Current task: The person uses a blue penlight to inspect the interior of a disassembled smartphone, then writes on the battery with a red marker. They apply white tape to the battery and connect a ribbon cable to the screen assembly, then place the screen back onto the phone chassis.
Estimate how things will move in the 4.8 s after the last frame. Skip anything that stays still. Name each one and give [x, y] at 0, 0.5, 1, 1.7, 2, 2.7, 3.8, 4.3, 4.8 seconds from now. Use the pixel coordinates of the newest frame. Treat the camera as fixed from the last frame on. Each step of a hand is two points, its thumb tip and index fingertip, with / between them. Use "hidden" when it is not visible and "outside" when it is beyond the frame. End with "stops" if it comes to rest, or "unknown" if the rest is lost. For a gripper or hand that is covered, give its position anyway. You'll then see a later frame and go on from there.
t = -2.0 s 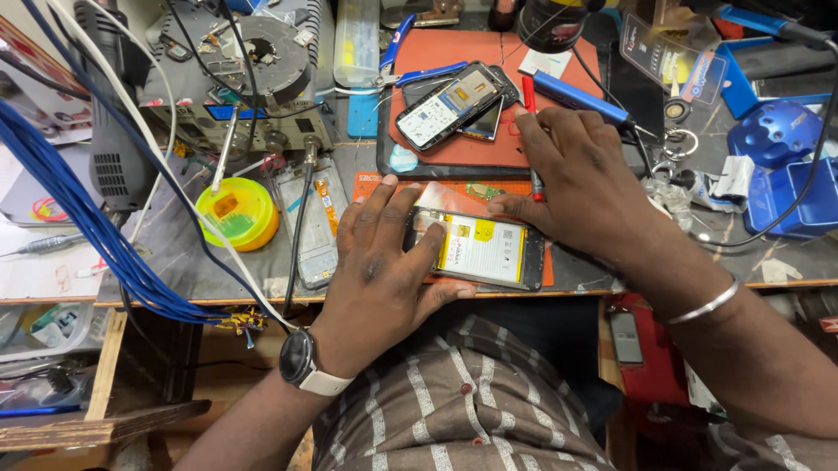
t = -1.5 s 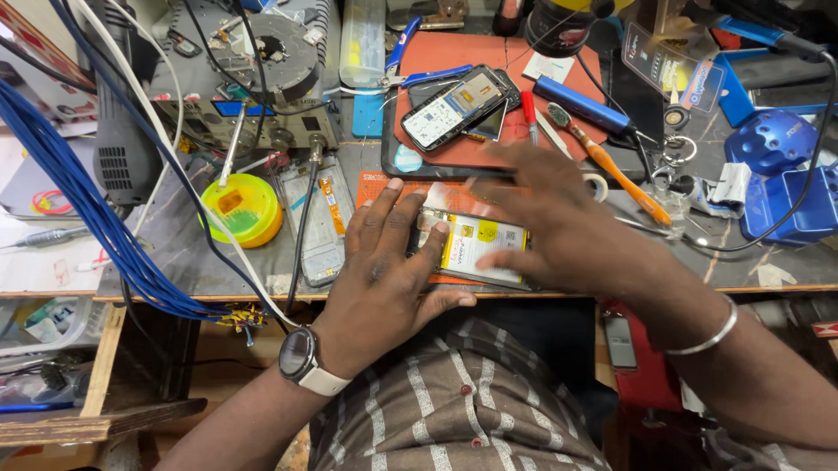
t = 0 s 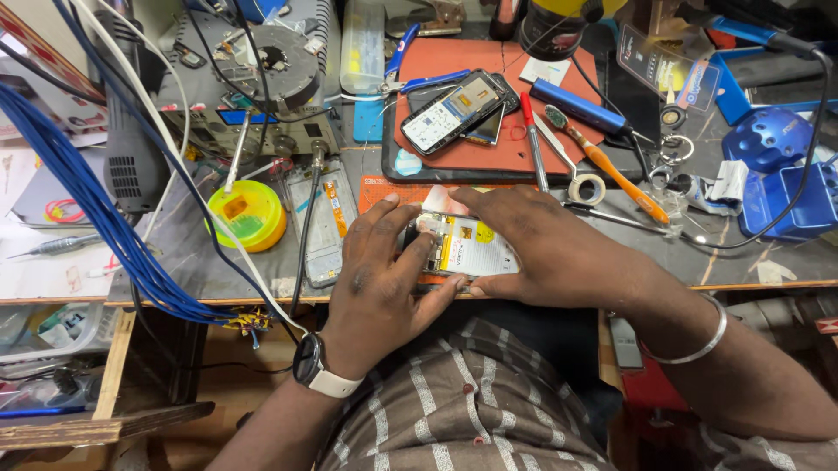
open smartphone with white and yellow battery: [463, 246] [459, 243] [474, 250] [488, 251] stops
white tape roll: [587, 190] [587, 190] [587, 190] [571, 257] [521, 261] [503, 251] [504, 253] [488, 246] [484, 243]
orange and white toothbrush: [608, 164] [608, 164] [595, 149] [589, 175] stops
left hand: [459, 282]/[432, 236] [451, 278]/[425, 237] [449, 280]/[425, 243] [505, 298]/[518, 249] [494, 267]/[514, 231] [494, 253]/[494, 230] [493, 251]/[499, 234] [479, 242]/[474, 247] [478, 239]/[467, 248]
right hand: [477, 295]/[455, 192] [477, 280]/[456, 182] [589, 203]/[600, 191] [579, 240]/[577, 236] [553, 253]/[528, 249] [522, 284]/[509, 263] [520, 285]/[506, 263] [503, 273]/[516, 238] [496, 268]/[501, 257]

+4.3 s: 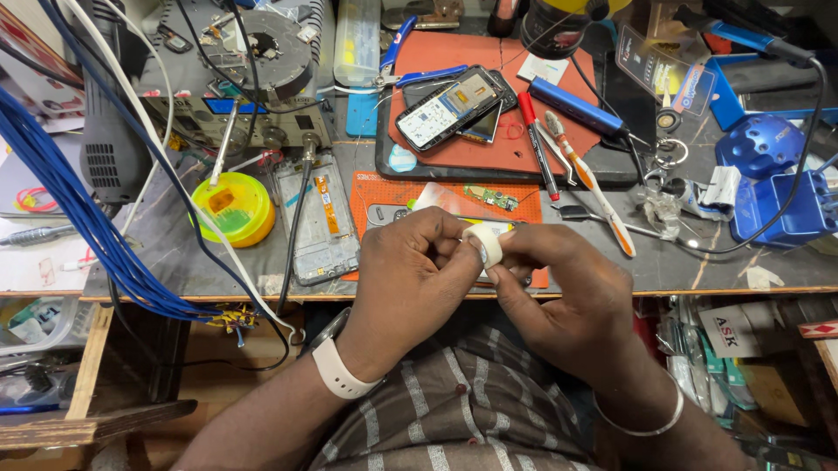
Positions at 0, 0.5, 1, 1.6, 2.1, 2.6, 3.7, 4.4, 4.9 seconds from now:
white tape roll: [483, 246] [478, 243] [478, 238] [475, 225] [494, 203] [483, 216] [364, 170] [360, 176] [360, 176]
short strip of white tape: hidden hidden hidden hidden hidden [527, 227] [553, 252] [511, 249] [511, 246]
left hand: [473, 242]/[468, 246] [473, 238]/[460, 247] [473, 231]/[464, 240] [470, 225]/[462, 237] [495, 234]/[475, 198] [490, 242]/[480, 224] [388, 191]/[366, 161] [494, 296]/[491, 282] [492, 296]/[512, 273]
right hand: [497, 273]/[511, 238] [490, 268]/[495, 257] [487, 261]/[504, 247] [502, 255]/[525, 228] [519, 220]/[525, 212] [533, 241]/[541, 233] [567, 276]/[589, 266] [525, 265]/[540, 250] [520, 260]/[535, 244]

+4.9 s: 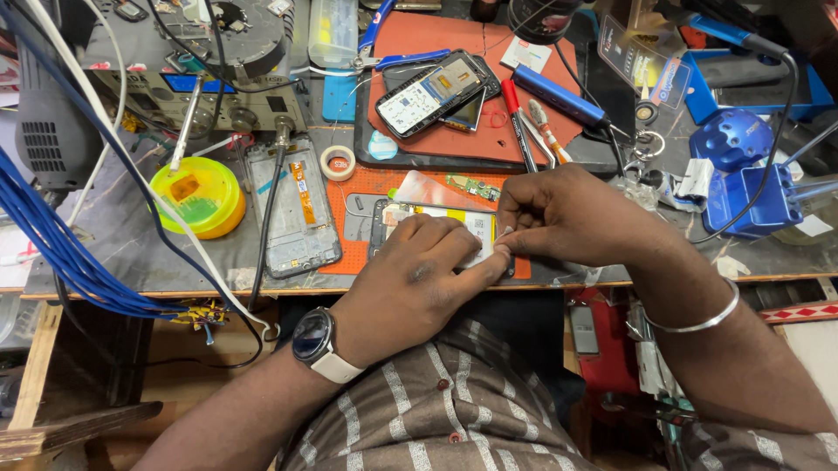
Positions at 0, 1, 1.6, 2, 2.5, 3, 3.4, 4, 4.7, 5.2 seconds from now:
open smartphone with white and yellow battery: [445, 229] [455, 232] [453, 231] [458, 246] stops
white tape roll: [338, 162] [338, 162] [338, 162] [335, 158] [417, 197] [452, 230] [456, 233] [453, 229] stops
left hand: [474, 286]/[494, 263] [468, 294]/[501, 269] [475, 290]/[498, 268] [360, 209]/[360, 188] [401, 228]/[404, 209] [453, 262]/[447, 240] [456, 265]/[450, 243] [456, 260]/[450, 239] stops
right hand: [501, 250]/[516, 234] [493, 231]/[518, 195] [505, 240]/[519, 214] [536, 220]/[551, 205] [507, 268]/[520, 236] [462, 258]/[476, 224] [470, 258]/[478, 246] [474, 256]/[477, 234] [466, 253]/[472, 234] [466, 254]/[469, 242]

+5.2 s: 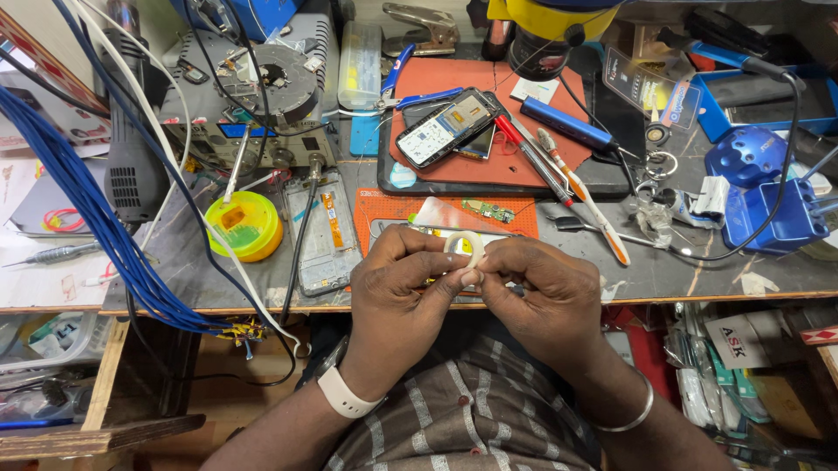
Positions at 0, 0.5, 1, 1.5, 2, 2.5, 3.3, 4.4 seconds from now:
open smartphone with white and yellow battery: [461, 264] [461, 264] [461, 264] [461, 264] [461, 264] [461, 264] [461, 264] [442, 267]
white tape roll: [463, 250] [464, 249] [463, 249] [464, 248] [466, 244] [469, 251] [463, 258] [391, 207]
short strip of white tape: hidden hidden hidden hidden hidden hidden [514, 263] [451, 249]
left hand: [471, 274]/[463, 258] [471, 273]/[463, 257] [469, 273]/[460, 257] [470, 273]/[463, 259] [471, 267]/[462, 251] [464, 279]/[465, 258] [476, 280]/[459, 263] [431, 295]/[415, 252]
right hand: [484, 274]/[486, 263] [485, 272]/[486, 263] [483, 272]/[487, 257] [489, 260]/[497, 252] [494, 261]/[499, 235] [500, 263]/[502, 258] [514, 279]/[548, 265] [479, 262]/[494, 248]

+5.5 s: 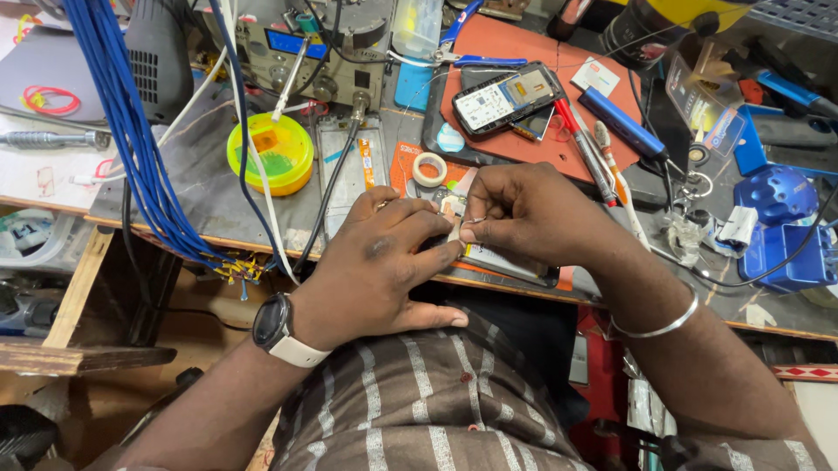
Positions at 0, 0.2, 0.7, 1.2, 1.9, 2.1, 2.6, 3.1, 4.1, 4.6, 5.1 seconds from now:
open smartphone with white and yellow battery: [490, 249] [489, 250] [490, 247] [495, 246] [500, 247] [500, 247] [480, 235] [475, 234] [485, 233] stops
left hand: [462, 325]/[457, 246] [464, 324]/[462, 239] [460, 308]/[459, 243] [460, 310]/[460, 253] [459, 309]/[454, 250] [458, 313]/[453, 258] [459, 292]/[447, 217] [458, 288]/[448, 211] [460, 290]/[449, 211] [457, 290]/[448, 211] [454, 281]/[442, 206]
right hand: [466, 235]/[486, 227] [466, 233]/[481, 226] [465, 223]/[478, 213] [462, 211]/[480, 179] [462, 224]/[475, 191] [458, 223]/[473, 191] [475, 225]/[479, 205] [457, 269]/[459, 225] [461, 271]/[467, 213] [490, 280]/[497, 198] [491, 280]/[503, 186]

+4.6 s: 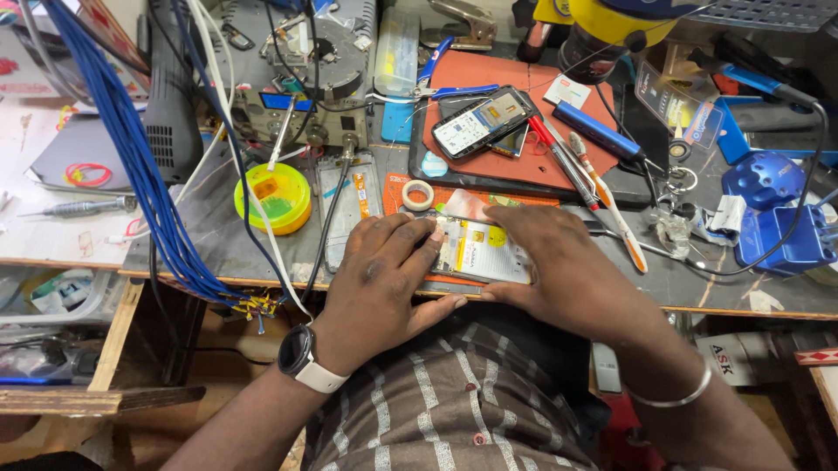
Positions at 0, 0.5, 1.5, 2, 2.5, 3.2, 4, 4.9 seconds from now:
open smartphone with white and yellow battery: [479, 250] [476, 251] [478, 247] [479, 254] [480, 261] [458, 245] [476, 251] [464, 245]
short strip of white tape: hidden hidden [497, 300] [498, 305] [496, 311] [475, 301] [483, 298] [473, 292]
short strip of white tape: [458, 246] [457, 247] [468, 222] [472, 230] [474, 237] [450, 218] [471, 221] [460, 219]
left hand: [456, 306]/[438, 233] [451, 298]/[431, 228] [464, 242]/[470, 212] [467, 251]/[473, 219] [469, 257]/[477, 225] [439, 235]/[440, 216] [461, 251]/[463, 211] [449, 248]/[451, 213]
right hand: [489, 293]/[486, 215] [490, 293]/[490, 203] [525, 241]/[507, 240] [520, 240]/[504, 241] [516, 239]/[502, 239] [516, 297]/[496, 262] [595, 272]/[598, 261] [581, 270]/[587, 262]

